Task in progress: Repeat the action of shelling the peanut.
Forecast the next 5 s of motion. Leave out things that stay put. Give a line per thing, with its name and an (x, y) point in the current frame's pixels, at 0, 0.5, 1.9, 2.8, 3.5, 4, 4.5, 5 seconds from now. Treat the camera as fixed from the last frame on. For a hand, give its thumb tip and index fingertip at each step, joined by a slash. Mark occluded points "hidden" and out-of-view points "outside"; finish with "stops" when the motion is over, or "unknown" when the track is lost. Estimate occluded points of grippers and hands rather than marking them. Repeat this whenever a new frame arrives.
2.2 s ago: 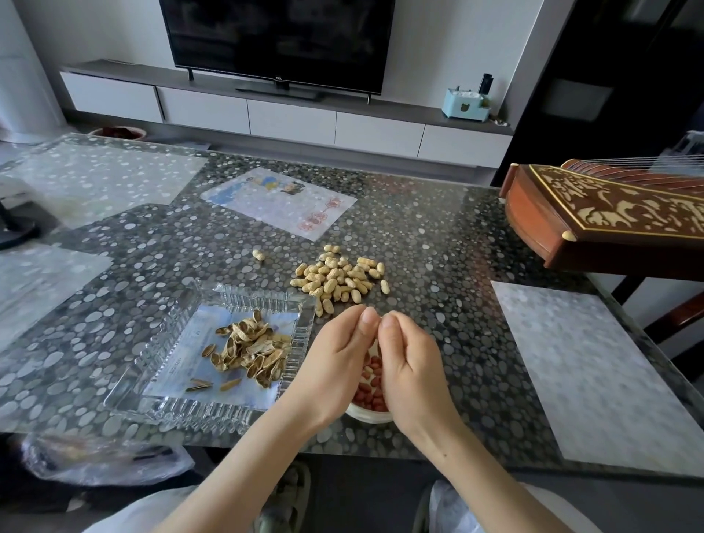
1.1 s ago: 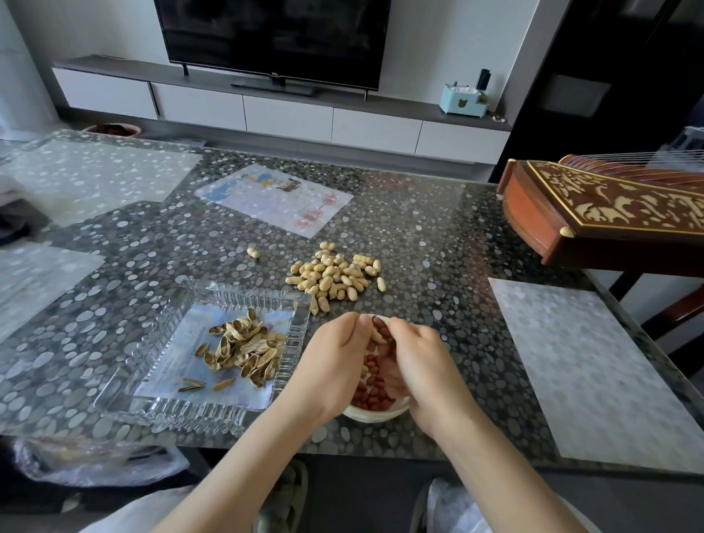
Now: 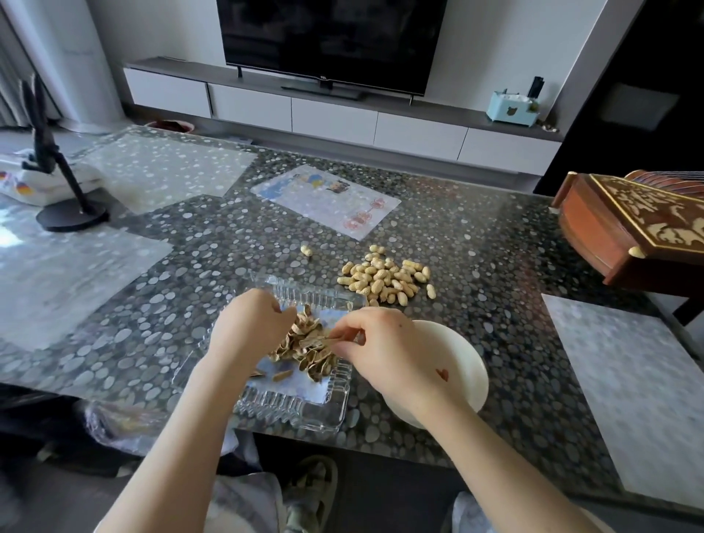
peanut in shell: hidden (402, 298) (444, 314) (442, 325) (456, 324) (483, 314) (349, 324) hidden
left hand: (287, 305)/(267, 326) (290, 283)/(272, 311) (437, 306)/(437, 338) (442, 326)/(454, 348) (442, 347)/(468, 349) (413, 339)/(419, 320) (297, 303)/(299, 298) (288, 283)/(279, 254)
right hand: (326, 340)/(322, 332) (396, 299)/(415, 296) (451, 303)/(434, 330) (436, 322)/(415, 329) (462, 314)/(433, 317) (483, 305)/(459, 307) (350, 324)/(339, 305) (427, 287)/(437, 298)

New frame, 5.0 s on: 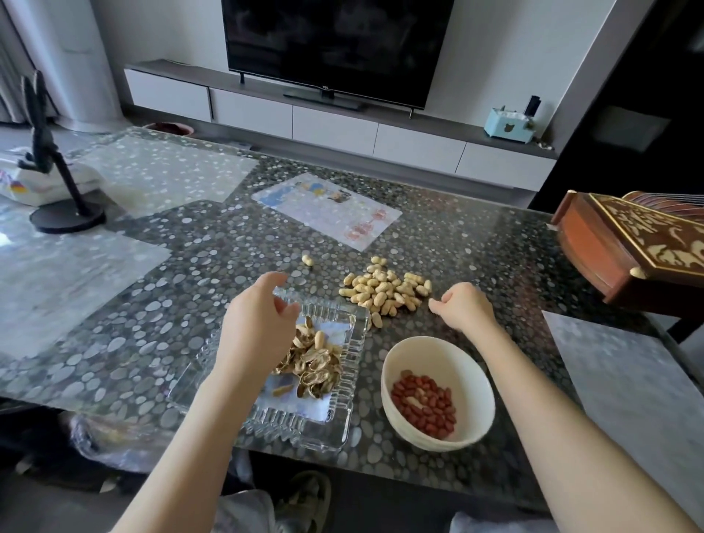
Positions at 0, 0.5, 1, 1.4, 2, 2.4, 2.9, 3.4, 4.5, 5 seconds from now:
peanut in shell: (433, 304) (428, 289) (451, 354) (465, 355) (468, 345) (469, 351) (464, 355) (496, 337) hidden hidden
peanut in shell: hidden hidden hidden hidden hidden hidden hidden hidden (378, 320) (380, 303)
left hand: (293, 295)/(284, 264) (336, 287)/(341, 287) (447, 336)/(439, 344) (457, 349)/(449, 354) (467, 326)/(459, 357) (454, 329)/(443, 364) (452, 330)/(433, 359) (439, 340)/(413, 356) (284, 292)/(262, 319) (339, 286)/(318, 316)
right hand: (430, 301)/(440, 313) (422, 300)/(428, 290) (413, 358)/(439, 341) (450, 346)/(431, 372) (452, 335)/(440, 362) (457, 341)/(460, 382) (459, 342)/(451, 381) (495, 328)/(480, 362) (378, 320)/(395, 317) (374, 306)/(394, 327)

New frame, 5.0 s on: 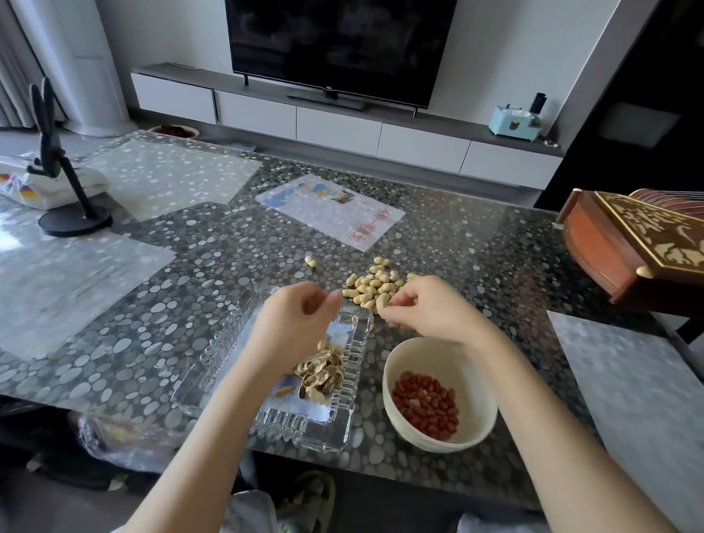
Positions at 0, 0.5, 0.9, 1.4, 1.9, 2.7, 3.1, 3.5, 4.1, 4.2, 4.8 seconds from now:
peanut in shell: (382, 303) (423, 345) (458, 336) (451, 357) (452, 360) (496, 340) (419, 346) (355, 325) hidden hidden hidden
peanut in shell: hidden hidden hidden hidden hidden hidden hidden hidden (384, 305) (385, 305) (413, 313)
left hand: (341, 287)/(321, 317) (424, 338)/(424, 352) (450, 335)/(447, 357) (464, 342)/(468, 375) (458, 349)/(460, 379) (442, 351)/(440, 336) (331, 318)/(334, 309) (306, 313)/(306, 304) (307, 290)/(309, 288) (307, 289)/(310, 288) (393, 300)/(398, 334)
right hand: (376, 307)/(396, 328) (423, 344)/(424, 335) (449, 335)/(437, 335) (429, 367)/(433, 364) (447, 365)/(434, 355) (499, 333)/(480, 338) (426, 342)/(413, 337) (359, 322)/(350, 311) (386, 300)/(389, 300) (384, 305)/(388, 299) (403, 322)/(415, 309)

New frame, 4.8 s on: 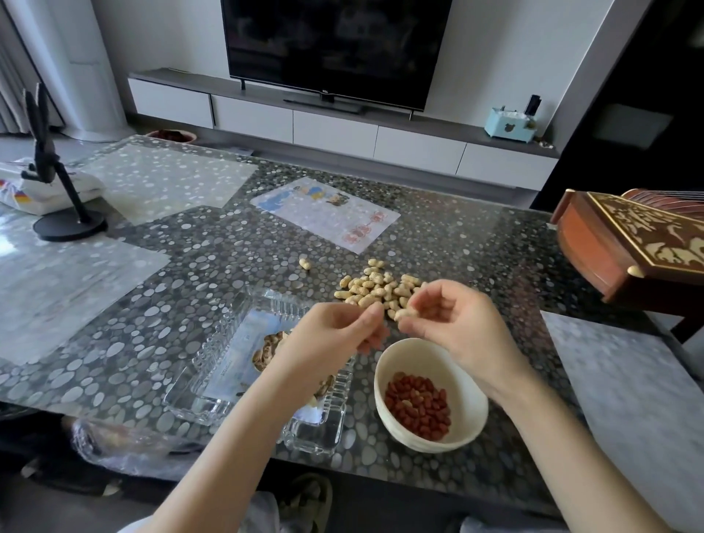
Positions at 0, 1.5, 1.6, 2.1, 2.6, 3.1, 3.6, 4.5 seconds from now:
peanut in shell: (404, 314) (446, 354) (445, 355) (451, 358) (451, 357) (463, 354) hidden hidden
left hand: (384, 302)/(390, 335) (460, 335)/(445, 351) (458, 339)/(446, 346) (454, 351)/(455, 374) (441, 338)/(454, 363) (414, 328)/(397, 353) (298, 312)/(271, 337) (310, 286)/(293, 324)
right hand: (394, 324)/(406, 311) (437, 355)/(422, 353) (432, 357)/(421, 348) (445, 357)/(437, 359) (456, 348)/(441, 351) (465, 342)/(449, 347) (327, 324)/(325, 306) (384, 294)/(382, 302)

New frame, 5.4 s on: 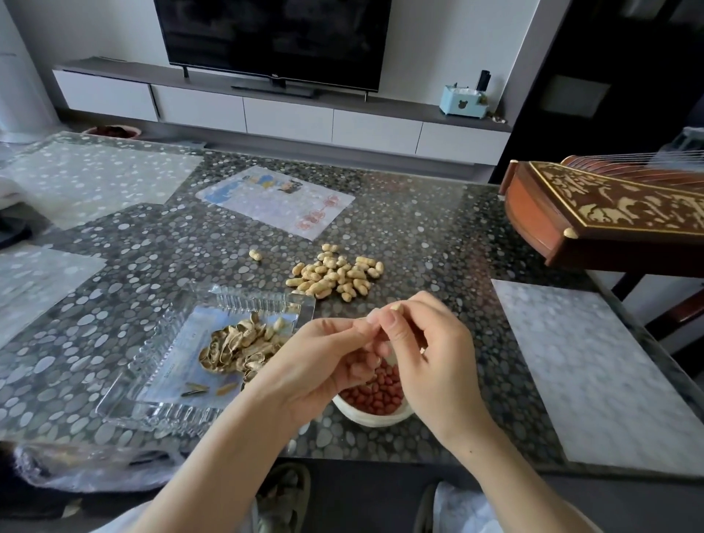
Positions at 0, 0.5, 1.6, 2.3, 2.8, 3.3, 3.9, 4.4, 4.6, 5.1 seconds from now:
peanut in shell: (380, 320) (391, 333) (385, 353) (384, 348) (396, 337) (386, 318) hidden hidden hidden hidden
peanut in shell: hidden hidden hidden hidden hidden hidden hidden (345, 285) (332, 264) (364, 312)
left hand: (383, 321)/(395, 342) (396, 322)/(392, 339) (383, 317)/(381, 350) (374, 320)/(374, 345) (382, 324)/(380, 326) (320, 305)/(318, 309) (233, 291)/(225, 282) (243, 277)/(247, 276) (275, 275)/(281, 289) (358, 316)/(367, 335)
right hand: (387, 304)/(374, 325) (390, 326)/(372, 333) (389, 328)/(381, 363) (392, 327)/(373, 362) (402, 319)/(378, 342) (388, 313)/(377, 328) (339, 284)/(333, 288) (346, 277)/(358, 287) (337, 260)/(329, 267) (373, 287)/(351, 316)

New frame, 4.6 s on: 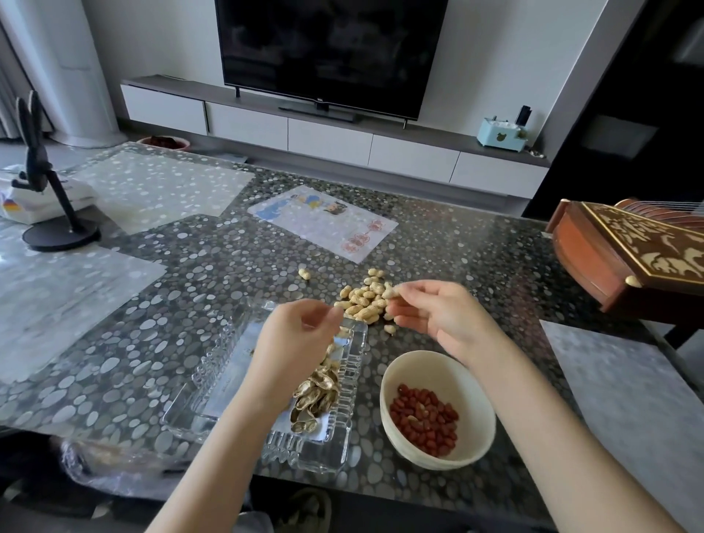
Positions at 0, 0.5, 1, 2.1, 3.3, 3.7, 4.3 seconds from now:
peanut in shell: (391, 293) (439, 351) (461, 355) (464, 361) (487, 348) (373, 348) hidden
left hand: (342, 302)/(345, 316) (434, 354)/(439, 374) (448, 344)/(454, 375) (475, 343)/(472, 367) (429, 349)/(411, 370) (304, 317)/(285, 351) (288, 299)/(270, 330)
right hand: (397, 290)/(387, 296) (453, 326)/(423, 353) (474, 338)/(455, 364) (466, 351)/(445, 387) (487, 340)/(483, 378) (372, 351)/(377, 370) (408, 315)/(421, 312)

